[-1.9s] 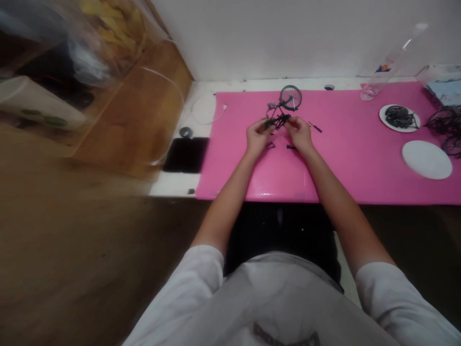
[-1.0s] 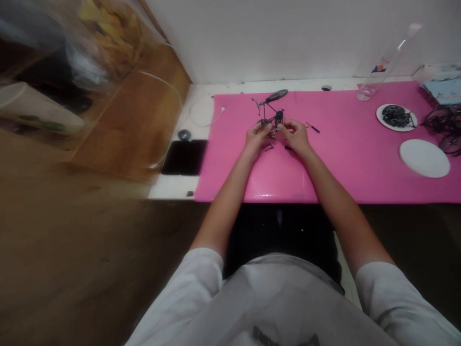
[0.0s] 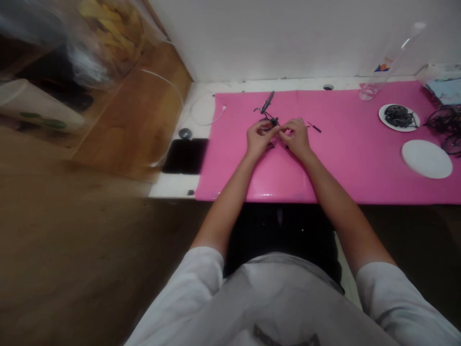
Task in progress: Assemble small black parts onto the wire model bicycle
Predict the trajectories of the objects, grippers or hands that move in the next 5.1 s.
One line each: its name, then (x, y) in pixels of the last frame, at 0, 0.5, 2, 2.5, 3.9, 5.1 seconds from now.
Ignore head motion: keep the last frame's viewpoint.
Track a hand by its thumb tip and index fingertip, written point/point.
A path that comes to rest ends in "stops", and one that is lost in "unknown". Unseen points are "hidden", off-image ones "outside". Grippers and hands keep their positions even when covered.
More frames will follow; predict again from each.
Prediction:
black wire model bicycle: (270, 115) (266, 116) (267, 116) (266, 116) (267, 116) (260, 114)
left hand: (279, 125)/(274, 123) (275, 123)/(270, 123) (274, 119)/(271, 121) (271, 116)/(270, 121) (270, 116)/(269, 121) (263, 118)/(262, 120)
right hand: (274, 129)/(278, 134) (272, 128)/(275, 131) (281, 128)/(278, 128) (282, 126)/(281, 126) (278, 131)/(277, 129) (271, 145)/(270, 137)

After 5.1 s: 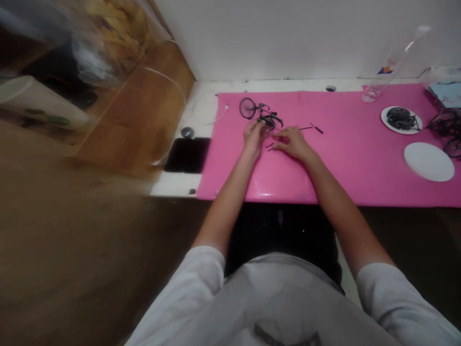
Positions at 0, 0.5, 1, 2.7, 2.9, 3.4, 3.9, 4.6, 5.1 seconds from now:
black wire model bicycle: (262, 114) (262, 114) (263, 115) (253, 114) (253, 114) (250, 113) (256, 115) (265, 114) (266, 115)
small black spoked wheel: hidden hidden hidden hidden (275, 135) (284, 127) (279, 123) stops
left hand: (266, 118)/(264, 120) (265, 119)/(263, 120) (262, 118)/(263, 119) (259, 112)/(255, 116) (259, 112)/(255, 116) (256, 111)/(251, 114) (265, 114)/(258, 116) (271, 116)/(267, 117) (274, 118)/(268, 119)
right hand: (273, 146)/(271, 137) (281, 138)/(277, 136) unknown

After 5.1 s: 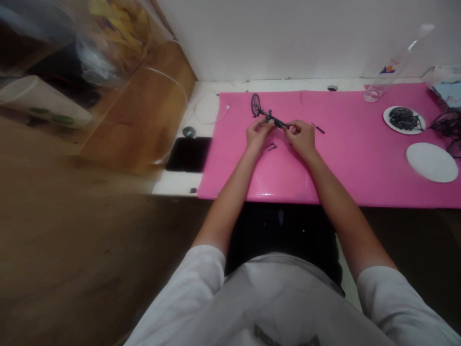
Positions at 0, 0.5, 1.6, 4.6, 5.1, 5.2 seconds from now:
small black spoked wheel: (282, 125) (283, 125) (286, 124) (276, 135) stops

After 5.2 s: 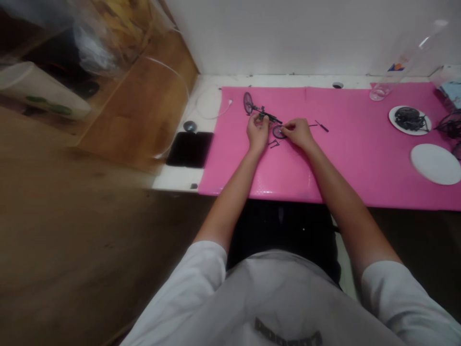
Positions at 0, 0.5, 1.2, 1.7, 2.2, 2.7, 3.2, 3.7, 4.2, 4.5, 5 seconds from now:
black wire model bicycle: hidden (261, 111) (262, 111) (268, 109) (270, 109) (268, 110) (270, 109) (271, 110) (269, 109) (268, 111) (264, 110)
right hand: (281, 129)/(280, 129) (280, 131)/(281, 130) (282, 118)/(282, 121) (274, 119)/(275, 121) (277, 120)/(276, 122) (278, 119)/(277, 122) (276, 120)/(274, 123) (277, 121)/(274, 121) (280, 115)/(276, 116) (285, 123)/(286, 123) (276, 136)/(284, 128)

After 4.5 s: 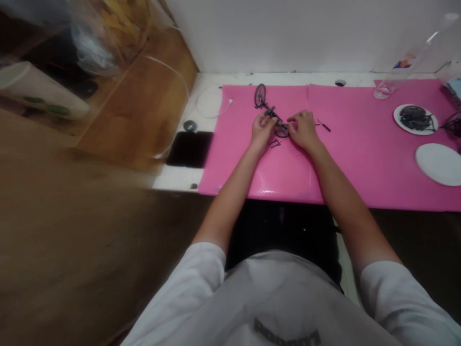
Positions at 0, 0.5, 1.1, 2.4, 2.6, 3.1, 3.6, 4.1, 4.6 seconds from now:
small black spoked wheel: (282, 131) (281, 131) (288, 121) (288, 118) (288, 118) (286, 116) (288, 118) (286, 119) (283, 118)
left hand: (278, 113)/(270, 112) (275, 109)/(267, 107) (269, 107)/(261, 108) (282, 121)/(276, 114) (284, 121)/(276, 114) (284, 118)/(276, 114) (281, 119)/(275, 114) (280, 116)/(271, 115) (276, 115)/(269, 115)
right hand: (286, 122)/(287, 122) (277, 135)/(285, 127) (280, 123)/(285, 112) (281, 119)/(282, 118) (280, 117)/(284, 114) (279, 116)/(282, 107) (279, 116)/(282, 114) (278, 118)/(279, 117) (277, 118)/(280, 118)

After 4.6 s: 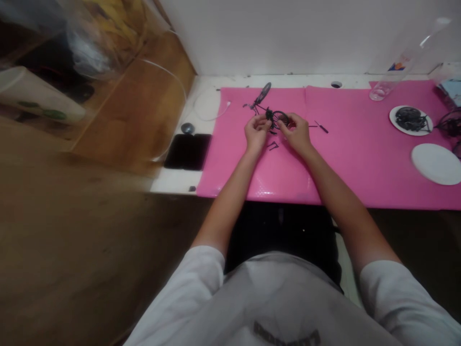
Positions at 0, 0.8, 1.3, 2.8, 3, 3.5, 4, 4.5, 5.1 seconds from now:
black wire model bicycle: (265, 111) (265, 116) (267, 116) (274, 112) (274, 113) (277, 114) (279, 112) stops
small black spoked wheel: (280, 120) (277, 125) (281, 121) (284, 124) (285, 125) (280, 124) (274, 125) stops
left hand: (273, 117)/(266, 116) (272, 122)/(265, 119) (275, 123)/(269, 120) (279, 119)/(278, 123) (282, 125)/(279, 123) (283, 125)/(274, 116) (281, 127)/(276, 117) (279, 127)/(277, 118) (280, 126)/(279, 127)
right hand: (275, 119)/(277, 120) (274, 125)/(277, 123) (279, 119)/(281, 121) (282, 119)/(286, 121) (283, 119)/(290, 116) (278, 124)/(285, 126) (279, 126)/(280, 119) (277, 124)/(277, 124) (280, 122)/(281, 125)

